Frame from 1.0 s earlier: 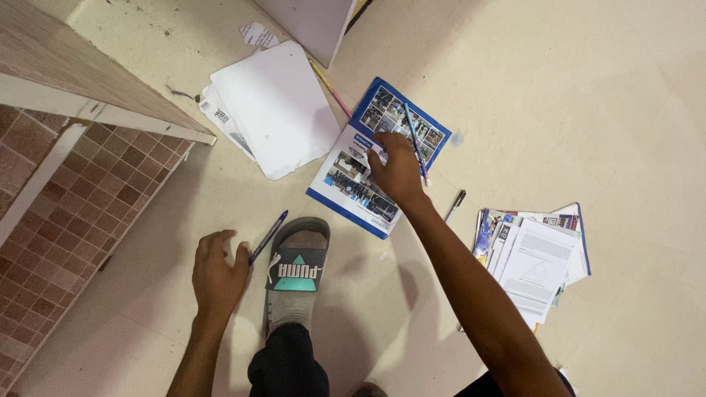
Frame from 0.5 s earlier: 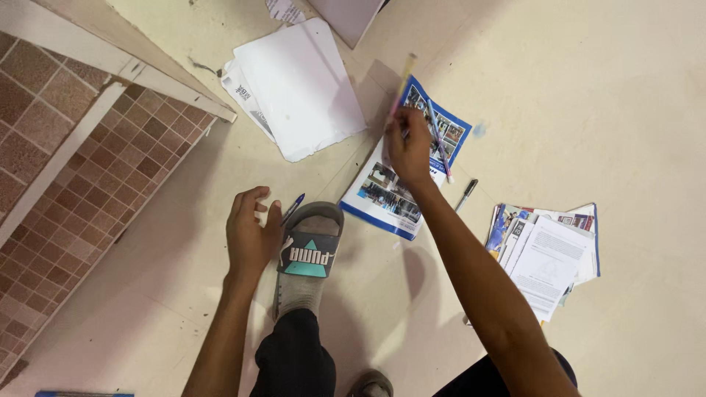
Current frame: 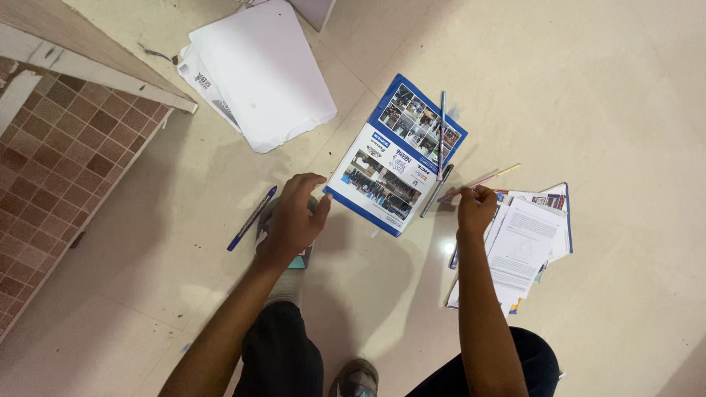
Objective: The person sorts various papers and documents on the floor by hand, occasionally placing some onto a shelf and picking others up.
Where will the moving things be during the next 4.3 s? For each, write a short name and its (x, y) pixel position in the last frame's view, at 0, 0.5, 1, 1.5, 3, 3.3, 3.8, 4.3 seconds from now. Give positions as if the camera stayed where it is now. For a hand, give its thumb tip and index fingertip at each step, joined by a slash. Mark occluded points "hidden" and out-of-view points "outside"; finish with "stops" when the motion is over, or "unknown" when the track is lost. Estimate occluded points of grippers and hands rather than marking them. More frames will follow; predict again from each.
blue and pink pencil: (441, 135) (468, 142) (467, 155) (467, 155) (467, 155) (467, 155) (467, 155) hidden
blue and white photo brochure: (396, 156) (412, 154) (403, 147) (400, 151) (399, 160) (401, 160) (431, 170) (430, 159)
stack of white papers: (260, 75) (260, 75) (260, 75) (260, 75) (276, 98) (303, 107) (397, 136) (418, 171)
left hand: (328, 197)/(323, 180) (361, 218)/(369, 196) (367, 204)/(361, 174) (295, 136)/(253, 112) (272, 136)/(225, 109) (281, 145)/(267, 128) (356, 171)/(343, 128) (372, 198)/(358, 152)
right hand: (465, 186)/(475, 187) (430, 184)/(455, 169) (405, 202)/(432, 180) (401, 204)/(432, 184) (398, 207)/(440, 183) (397, 207)/(441, 181) (424, 202)/(431, 187) (419, 205)/(426, 194)

